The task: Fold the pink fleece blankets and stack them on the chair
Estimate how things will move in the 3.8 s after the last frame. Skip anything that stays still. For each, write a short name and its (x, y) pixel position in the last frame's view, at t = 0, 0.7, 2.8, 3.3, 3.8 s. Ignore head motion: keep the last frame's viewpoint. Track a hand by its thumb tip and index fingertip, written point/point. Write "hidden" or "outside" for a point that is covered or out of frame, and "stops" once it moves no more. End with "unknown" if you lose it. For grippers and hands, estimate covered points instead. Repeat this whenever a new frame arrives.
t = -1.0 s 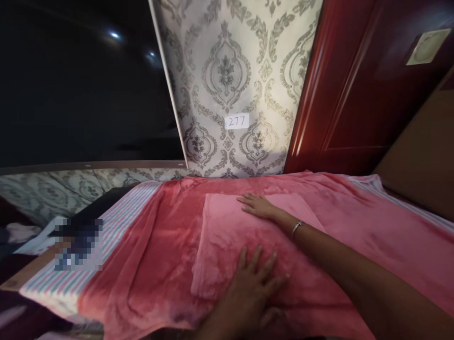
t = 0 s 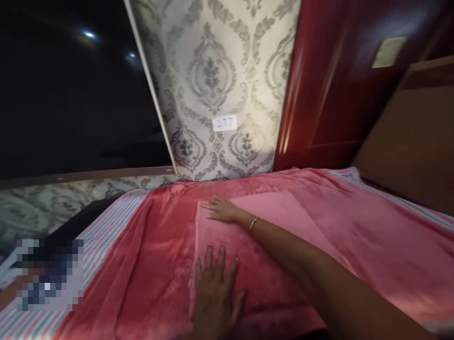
light pink folded fleece blanket: (252, 246) (252, 246) (265, 249) (262, 245) (280, 234)
left hand: (234, 286)/(239, 259) (285, 246)/(289, 231) (206, 245)/(205, 234) unknown
right hand: (206, 218)/(202, 205) (305, 269)/(293, 245) (319, 230)/(316, 223) (319, 225)/(314, 224) (328, 191)/(322, 187)

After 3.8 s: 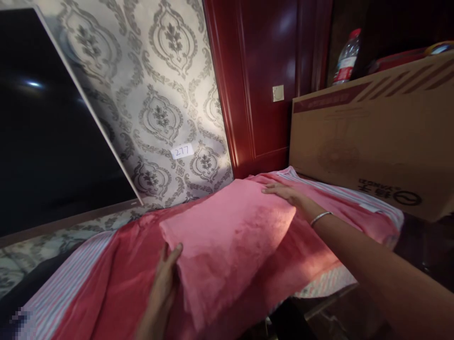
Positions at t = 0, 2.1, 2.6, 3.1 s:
light pink folded fleece blanket: (227, 236) (296, 214) outside hidden
right hand: (262, 193)/(259, 191) (355, 218)/(344, 207) unknown

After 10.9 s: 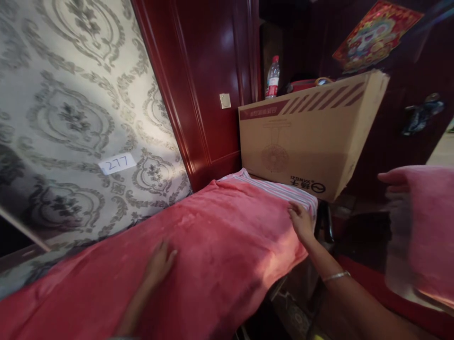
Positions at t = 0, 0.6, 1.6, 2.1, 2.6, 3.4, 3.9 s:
large coral pink fleece blanket: (181, 269) (202, 247) (204, 250) (204, 250) (203, 244) (204, 249) (209, 243)
left hand: (170, 250)/(167, 240) (195, 231)/(192, 224) (196, 232)/(192, 225) (200, 234)/(197, 224) (201, 229)/(196, 221) (201, 231)/(197, 222) (200, 234)/(196, 225)
right hand: (289, 209)/(287, 202) (263, 192)/(263, 195) (255, 184)/(254, 187) (262, 185)/(262, 186) (281, 195)/(286, 200) (292, 199)/(294, 200) (244, 180)/(244, 177)

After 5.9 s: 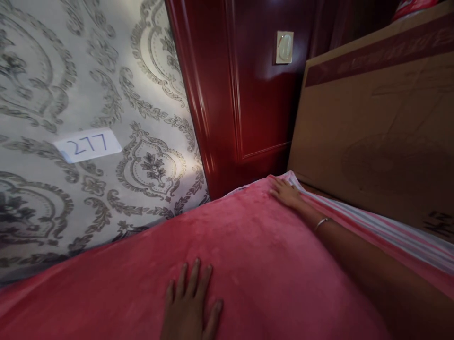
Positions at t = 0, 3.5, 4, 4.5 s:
large coral pink fleece blanket: (220, 279) hidden outside outside

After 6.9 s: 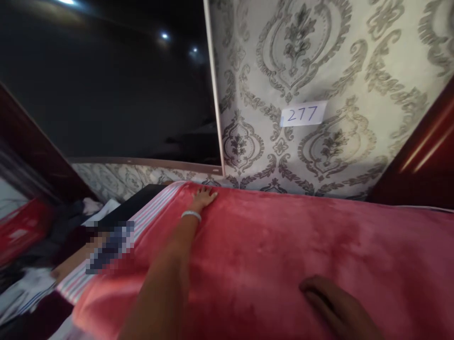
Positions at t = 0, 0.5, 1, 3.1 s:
large coral pink fleece blanket: (319, 264) (324, 296) outside hidden
left hand: (218, 193)/(213, 188) (101, 294)/(106, 292) (91, 319)/(93, 321) (247, 265)/(237, 241)

